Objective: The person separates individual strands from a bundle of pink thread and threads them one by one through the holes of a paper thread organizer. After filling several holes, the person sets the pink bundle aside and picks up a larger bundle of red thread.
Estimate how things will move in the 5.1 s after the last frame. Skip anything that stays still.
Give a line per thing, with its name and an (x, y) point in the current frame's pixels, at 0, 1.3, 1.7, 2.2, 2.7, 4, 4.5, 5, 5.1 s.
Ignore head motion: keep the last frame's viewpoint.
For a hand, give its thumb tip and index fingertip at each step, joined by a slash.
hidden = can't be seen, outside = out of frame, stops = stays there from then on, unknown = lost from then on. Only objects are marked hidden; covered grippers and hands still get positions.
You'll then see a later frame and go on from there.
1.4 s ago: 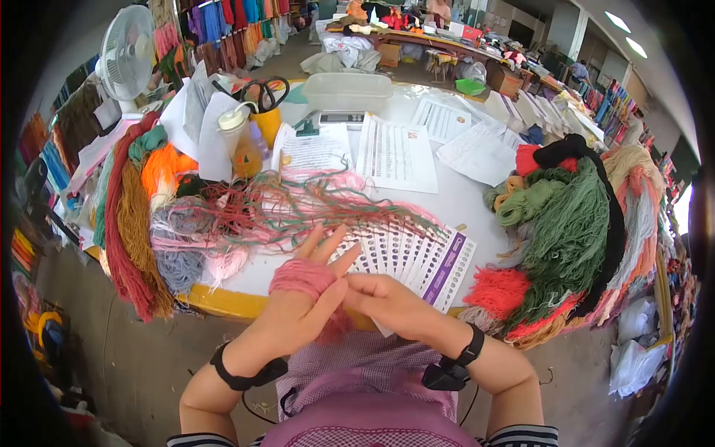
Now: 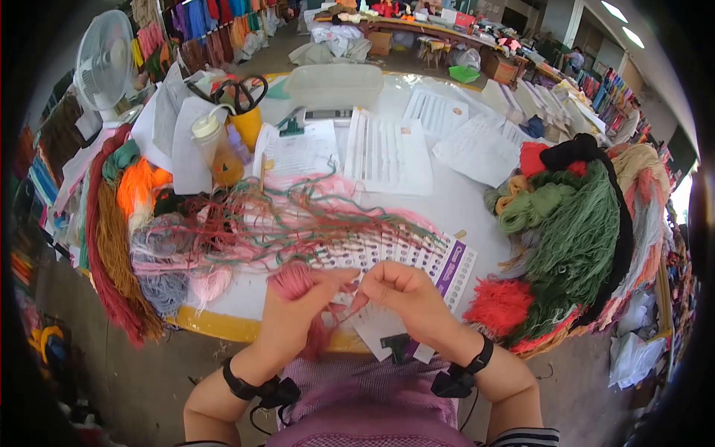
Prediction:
pink thread bundle: (297, 286) (240, 310) (224, 294) (285, 315) (280, 292) (310, 283) (172, 315) (295, 313) (303, 315)
left hand: (334, 280)/(347, 277) (146, 275)/(151, 256) (260, 290)/(274, 290) (329, 316)/(337, 297) (312, 287)/(322, 287) (348, 304)/(355, 288) (129, 211)/(136, 220) (255, 252)/(320, 243) (269, 258)/(328, 245)
right hand: (369, 284)/(362, 291) (587, 166)/(583, 185) (427, 219)/(418, 217) (349, 283)/(349, 283) (336, 291)/(338, 282) (336, 282)/(356, 263) (346, 286)/(352, 278) (306, 288)/(302, 289) (316, 289)/(312, 289)

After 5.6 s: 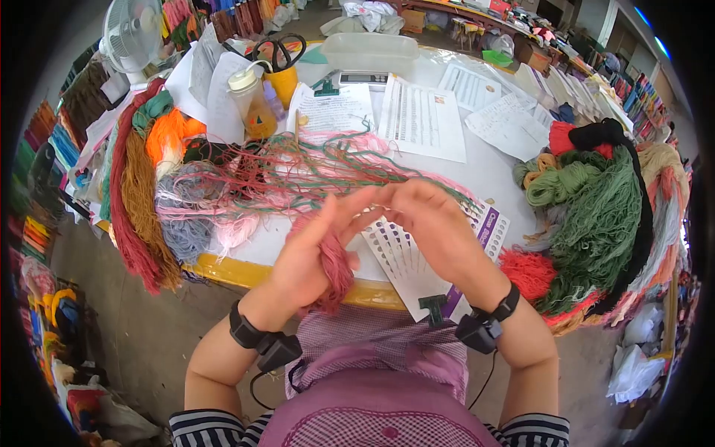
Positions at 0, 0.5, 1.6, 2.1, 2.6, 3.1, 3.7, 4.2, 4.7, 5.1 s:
pink thread bundle: (333, 259) (347, 265) (289, 272) (227, 286) (337, 262) (331, 226) (332, 268) (231, 263) (295, 241) (334, 255)
left hand: (326, 191)/(363, 185) (344, 208)/(372, 198) (239, 197)/(258, 199) (165, 190)/(178, 185) (369, 226)/(376, 233) (377, 219)/(381, 221) (366, 226)/(380, 221) (203, 171)/(197, 185) (259, 158)/(324, 160) (324, 177)/(357, 168)
right hand: (396, 204)/(391, 213) (365, 244)/(363, 243) (558, 142)/(550, 157) (669, 132)/(671, 133) (393, 222)/(394, 219) (389, 236)/(391, 224) (381, 236)/(391, 218) (390, 230)/(393, 231) (347, 218)/(342, 219) (395, 200)/(387, 205)

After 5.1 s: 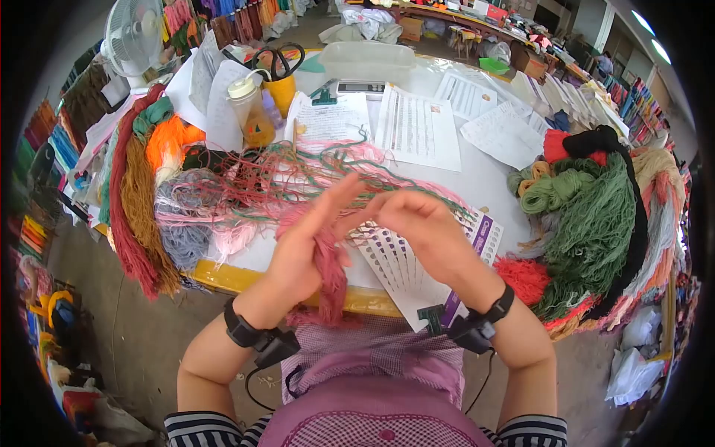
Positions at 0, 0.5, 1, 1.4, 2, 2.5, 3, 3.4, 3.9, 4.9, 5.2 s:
pink thread bundle: (330, 263) (271, 266) (348, 276) (338, 233) (327, 273) (210, 245) (338, 263) (339, 267) (288, 267) (359, 279) (358, 281)
left hand: (321, 187)/(353, 179) (277, 197)/(292, 195) (375, 229)/(382, 234) (383, 232)/(385, 235) (368, 225)/(365, 228) (197, 167)/(202, 169) (321, 189)/(362, 193) (331, 197)/(367, 194) (260, 195)/(280, 189) (388, 230)/(391, 233) (393, 234)/(395, 236)
right hand: (389, 210)/(381, 215) (558, 159)/(553, 152) (394, 232)/(397, 229) (393, 248)/(394, 232) (390, 230)/(403, 232) (396, 240)/(397, 238) (359, 226)/(363, 237) (364, 232)/(363, 236) (580, 157)/(575, 170) (403, 241)/(406, 234) (403, 247)/(404, 235)

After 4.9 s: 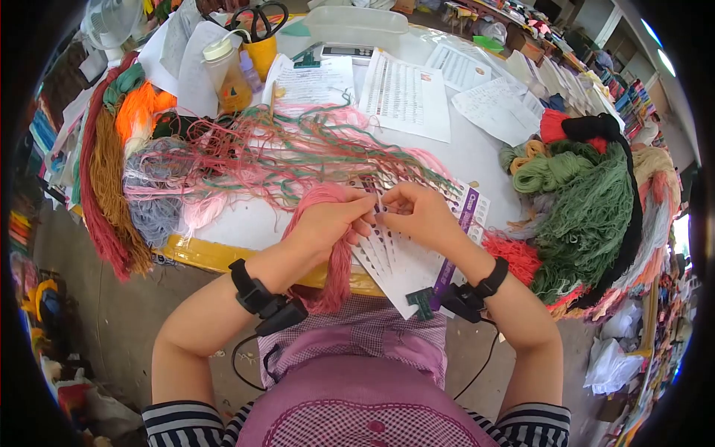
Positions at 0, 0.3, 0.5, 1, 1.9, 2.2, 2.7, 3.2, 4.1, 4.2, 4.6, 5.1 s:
pink thread bundle: (337, 255) (337, 257) (329, 246) (330, 263) (236, 215) (301, 234) (309, 239) (305, 242) (295, 247) (268, 248) (255, 266) (352, 254)
pink thread strand: hidden hidden hidden hidden hidden hidden hidden (337, 219) (352, 178) (391, 259) (419, 268) (411, 266)
left hand: (371, 201)/(373, 204) (376, 205)/(378, 208) (352, 190)/(357, 191) (385, 209)/(389, 205) (201, 118)/(265, 121) (279, 137)/(341, 150) (305, 157)/(350, 157) (303, 158)/(346, 166) (289, 184)/(311, 175) (211, 168)/(228, 153) (245, 139)/(270, 143) (381, 201)/(385, 207)
right hand: (387, 214)/(390, 206) (386, 220)/(388, 206) (384, 220)/(386, 208) (395, 202)/(393, 193) (351, 174)/(339, 181) (317, 191)/(317, 194) (333, 202)/(335, 202) (353, 195)/(345, 202) (410, 169)/(404, 176) (547, 144)/(541, 161) (578, 138)/(573, 131) (398, 205)/(400, 203)

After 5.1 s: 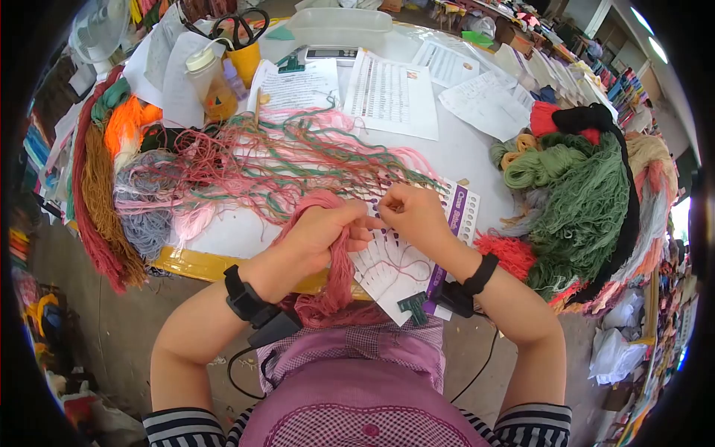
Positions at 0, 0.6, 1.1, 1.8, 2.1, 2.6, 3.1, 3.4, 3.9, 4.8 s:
pink thread bundle: (338, 259) (336, 262) (323, 259) (266, 259) (193, 260) (277, 229) (330, 230) (333, 242) (319, 249) (245, 124)
pink thread strand: (400, 269) (406, 271) (407, 256) (332, 192) (259, 180) hidden hidden hidden hidden hidden
pink thread strand: hidden hidden hidden hidden hidden hidden hidden hidden (364, 257) (584, 180)
left hand: (365, 205)/(371, 211) (379, 205)/(381, 210) (349, 178)/(364, 179) (281, 146)/(278, 165) (141, 125)/(140, 135) (355, 291)/(349, 168) (348, 193)/(372, 173) (340, 202)/(371, 183) (345, 211)/(362, 203) (54, 126)/(59, 121)
right hand: (384, 208)/(387, 205) (386, 222)/(389, 206) (381, 220)/(388, 200) (390, 185)/(389, 200) (383, 224)/(387, 207) (305, 235)/(290, 232) (366, 221)/(359, 219) (358, 224)/(356, 230) (374, 212)/(364, 225) (667, 176)/(667, 181)

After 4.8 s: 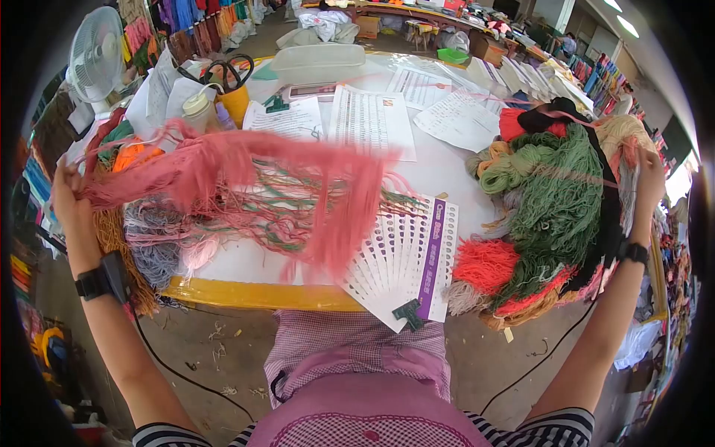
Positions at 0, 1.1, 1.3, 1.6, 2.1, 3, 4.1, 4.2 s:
pink thread bundle: (240, 162) (321, 223) (314, 217) (311, 210) (303, 206) (203, 211) (286, 241) (275, 228)
pink thread strand: (559, 173) (493, 253) (490, 250) (487, 250) (488, 254) (286, 188) hidden hidden
pink thread strand: hidden hidden hidden hidden hidden hidden (375, 188) (402, 183)
left hand: (64, 160)/(68, 156) (359, 219)/(368, 227) (366, 221)/(372, 227) (378, 217)/(379, 223) (352, 208)/(356, 208) (177, 144)/(179, 149) (275, 160)/(302, 165) (249, 156)/(268, 164)
right hand: (640, 147)/(642, 152) (393, 229)/(393, 224) (387, 226)/(390, 224) (382, 237)/(386, 224) (381, 236)/(384, 227) (388, 240)/(389, 229) (476, 203)/(471, 210) (510, 202)/(513, 206)

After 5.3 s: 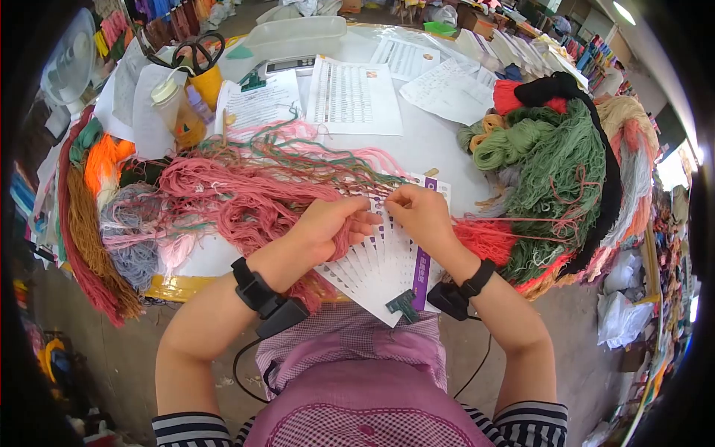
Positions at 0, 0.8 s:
pink thread strand: (520, 223) (527, 207)
left hand: (366, 198)/(373, 206) (343, 181)/(362, 184)
right hand: (390, 204)/(392, 202) (376, 216)/(389, 203)

